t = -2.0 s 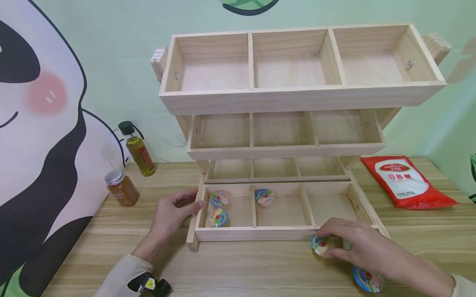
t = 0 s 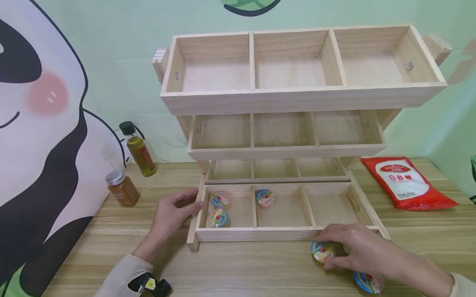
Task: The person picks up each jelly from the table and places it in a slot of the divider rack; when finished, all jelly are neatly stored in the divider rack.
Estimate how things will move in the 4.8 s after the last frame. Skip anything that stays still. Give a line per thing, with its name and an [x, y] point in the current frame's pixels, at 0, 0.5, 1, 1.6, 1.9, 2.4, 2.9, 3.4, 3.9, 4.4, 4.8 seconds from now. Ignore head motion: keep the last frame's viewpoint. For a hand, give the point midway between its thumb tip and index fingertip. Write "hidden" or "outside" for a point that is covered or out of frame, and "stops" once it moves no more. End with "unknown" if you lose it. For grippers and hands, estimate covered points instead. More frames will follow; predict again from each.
yellow jelly cup: [323, 251] [320, 249] [311, 237] [288, 214] [281, 208] [272, 208] [270, 212] [269, 214] stops
right hand: [308, 246] [305, 244] [298, 232] [278, 211] [273, 206] [263, 204] [260, 207] [260, 209] stops

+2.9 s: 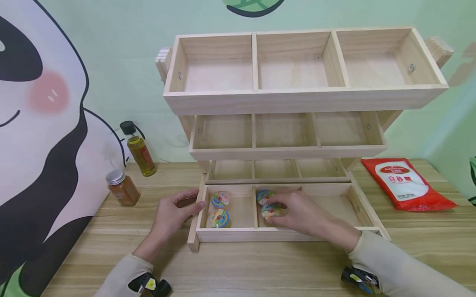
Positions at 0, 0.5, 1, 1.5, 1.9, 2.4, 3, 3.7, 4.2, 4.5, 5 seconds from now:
right hand: [261, 207] [261, 210] [260, 208] [260, 210] [258, 211] [259, 211] [260, 210] [291, 204] [320, 216] [335, 225] [352, 243]

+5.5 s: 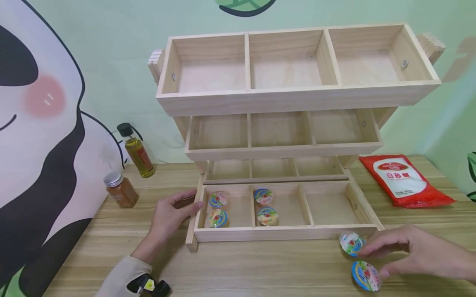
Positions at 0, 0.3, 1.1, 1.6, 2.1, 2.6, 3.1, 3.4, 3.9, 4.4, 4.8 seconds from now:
pink jelly cup: [366, 276] [366, 276] [366, 276] [367, 277] [367, 275] [365, 257] [346, 220] [334, 207] [323, 195] [318, 194] [315, 196]
right hand: [358, 254] [361, 257] [355, 263] [353, 265] [353, 265] [353, 246] [334, 212] [324, 201] [313, 192] [307, 191] [306, 193]

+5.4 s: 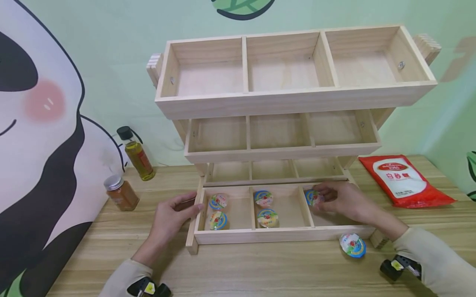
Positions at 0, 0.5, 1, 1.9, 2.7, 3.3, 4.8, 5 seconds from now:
right hand: [305, 195] [306, 194] [323, 195] [352, 214] [349, 231] [342, 237] [337, 239] [336, 238]

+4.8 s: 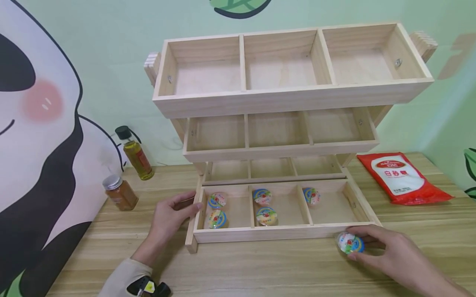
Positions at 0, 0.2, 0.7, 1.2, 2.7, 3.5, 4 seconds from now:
jelly cup with white and blue lid: [351, 243] [350, 243] [347, 227] [336, 211] [325, 212] [321, 213] [321, 213]
right hand: [335, 237] [335, 236] [335, 220] [324, 205] [315, 206] stops

